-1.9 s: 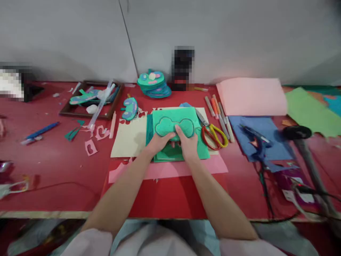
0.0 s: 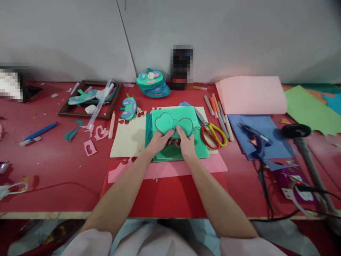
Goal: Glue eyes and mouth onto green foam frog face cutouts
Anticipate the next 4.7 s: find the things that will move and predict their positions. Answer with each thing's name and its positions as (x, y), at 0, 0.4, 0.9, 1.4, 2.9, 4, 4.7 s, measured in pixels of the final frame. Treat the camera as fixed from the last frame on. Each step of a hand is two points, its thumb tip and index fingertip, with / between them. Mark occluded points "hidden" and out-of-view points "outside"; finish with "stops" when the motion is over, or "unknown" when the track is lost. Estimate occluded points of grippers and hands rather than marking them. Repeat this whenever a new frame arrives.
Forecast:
green foam frog face cutout: (174, 125) (173, 126) (174, 127) (174, 127) (171, 125) (172, 123) (164, 119)
left hand: (176, 130)/(172, 138) (174, 132)/(169, 140) (174, 132)/(170, 141) (176, 130)/(176, 128) (170, 126)/(170, 127) (167, 125)/(166, 126) (158, 119)/(158, 119)
right hand: (177, 125)/(179, 135) (175, 127)/(174, 129) (175, 127)/(176, 129) (176, 127)/(178, 127) (175, 127)/(174, 129) (177, 126)/(176, 129) (183, 123)/(181, 130)

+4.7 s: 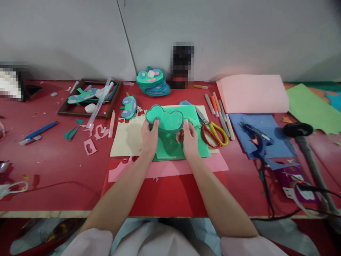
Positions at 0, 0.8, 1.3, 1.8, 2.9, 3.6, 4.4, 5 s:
green foam frog face cutout: (165, 118) (173, 119) (173, 124) (176, 124) (171, 126) (171, 124) (179, 119) (195, 118)
finished foam frog face with eyes and mouth: (128, 107) (128, 107) (128, 107) (128, 107) hidden (126, 97) (120, 97) (120, 97)
left hand: (158, 118)/(158, 118) (163, 120)/(162, 125) (166, 121)/(167, 133) (150, 118)/(162, 122) unknown
right hand: (183, 122)/(181, 129) (186, 121)/(188, 129) (185, 121)/(184, 132) (187, 121)/(186, 129) (183, 121)/(182, 129) (187, 119)/(184, 130) (192, 118)/(188, 124) (208, 122)/(212, 114)

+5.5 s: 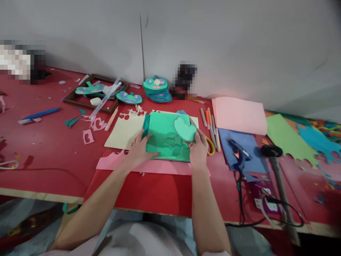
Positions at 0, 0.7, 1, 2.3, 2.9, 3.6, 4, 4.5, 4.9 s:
green foam frog face cutout: (185, 129) (172, 137) (170, 139) stops
pink foam mouth strip: hidden hidden hidden hidden hidden hidden hidden (172, 114) (168, 123)
small cream foam eye circles: (157, 82) (157, 82) (157, 82) (157, 82) (157, 82) (159, 82) (156, 76) (166, 114) (164, 122)
left hand: (158, 152)/(152, 136) (171, 152)/(175, 139) (175, 154)/(176, 141) (157, 81)/(157, 78) (158, 84)/(159, 80) (159, 84)/(160, 84) (158, 79)/(155, 77) (170, 117)/(169, 110) (165, 126)/(166, 118)
right hand: (196, 133)/(196, 129) (184, 134)/(185, 136) (183, 137)/(184, 133) (174, 131)/(173, 134) (174, 131)/(172, 134) (174, 132)/(172, 134) (174, 132)/(172, 134) (174, 132)/(173, 134) (175, 131)/(175, 132)

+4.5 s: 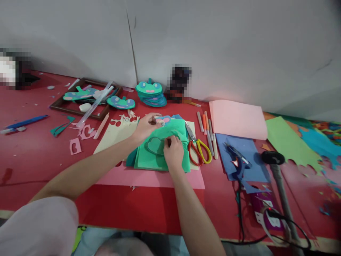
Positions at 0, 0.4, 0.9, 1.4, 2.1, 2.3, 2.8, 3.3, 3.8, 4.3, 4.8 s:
pink foam mouth strip: (165, 120) (162, 129) (162, 130) (161, 128) (161, 128) (161, 128) (161, 124) (166, 134) (177, 132) stops
blue foam eye circle: hidden hidden hidden (158, 127) (158, 127) (158, 127) (158, 127) (158, 127) (162, 133) (159, 125) (163, 133)
small cream foam eye circles: (159, 121) (157, 129) (157, 130) (153, 121) (151, 123) stops
left hand: (163, 124)/(162, 116) (159, 133)/(160, 124) (159, 131)/(158, 128) (151, 122)/(152, 119) (154, 127)/(155, 122) (156, 129)/(156, 125) (156, 127)/(156, 127) (161, 133)/(161, 134) (161, 136)/(160, 132) (157, 129)/(156, 129) (160, 133)/(160, 135)
right hand: (168, 139)/(167, 141) (169, 138)/(169, 139) (169, 138)/(169, 139) (169, 138)/(169, 139) (168, 138)/(168, 140) (169, 138)/(168, 139) (169, 138)/(168, 139) (170, 135)/(171, 135) (181, 133)/(180, 136) (180, 133)/(182, 135) (176, 136)/(171, 136)

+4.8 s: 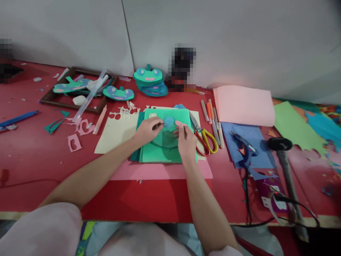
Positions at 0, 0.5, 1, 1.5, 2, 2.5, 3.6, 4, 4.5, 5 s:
blue foam eye circle: (168, 123) (171, 124) (158, 134) stops
blue foam eye circle: (170, 119) (170, 119) (170, 119) (170, 119) (170, 119) (170, 119) (175, 117) (173, 135) (174, 135) (176, 136)
left hand: (163, 124)/(164, 126) (158, 141)/(158, 135) (158, 143)/(156, 134) (158, 143)/(157, 135) (156, 140)/(159, 135) (156, 140)/(161, 136) (156, 140)/(161, 136) (156, 140)/(161, 136) (156, 140)/(161, 136) (155, 142)/(163, 138)
right hand: (181, 126)/(175, 127) (176, 129)/(173, 130) (163, 133)/(164, 139) (161, 136)/(164, 140) (171, 128)/(170, 133) (173, 127)/(169, 123) (174, 129)/(173, 120) (179, 135)/(175, 143) (172, 135)/(177, 132) (178, 135)/(179, 136)

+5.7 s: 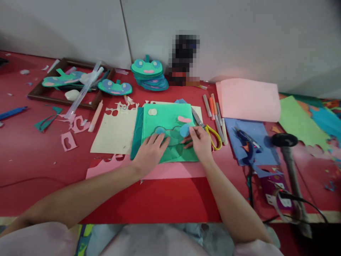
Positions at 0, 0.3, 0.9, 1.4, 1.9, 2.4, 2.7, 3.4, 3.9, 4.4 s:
green foam frog face cutout: (168, 137) (168, 137) (168, 137) (168, 137) (168, 137) (168, 137) (168, 137) (169, 136) (173, 127) (169, 128)
blue foam eye circle: (160, 132) (160, 132) (160, 132) (160, 132) (160, 132) (160, 132) (160, 132) (160, 131) (163, 124) (158, 126)
blue foam eye circle: (185, 130) (180, 134) (179, 133) (178, 134) (178, 134) (178, 133) (178, 133) (179, 132) (185, 126) (181, 125)
left hand: (163, 147)/(170, 139) (171, 157)/(175, 144) (171, 156)/(175, 143) (171, 156)/(174, 143) (171, 156)/(174, 143) (171, 156)/(174, 143) (170, 155)/(174, 143) (170, 155)/(174, 143) (157, 128)/(152, 114) (158, 126)/(158, 127)
right hand: (190, 127)/(188, 131) (185, 130)/(185, 136) (183, 129)/(184, 134) (183, 130)/(182, 131) (182, 129)/(184, 135) (182, 128)/(185, 133) (178, 130)/(184, 134) (185, 127)/(186, 126) (187, 125)/(191, 119) (176, 127)/(180, 125)

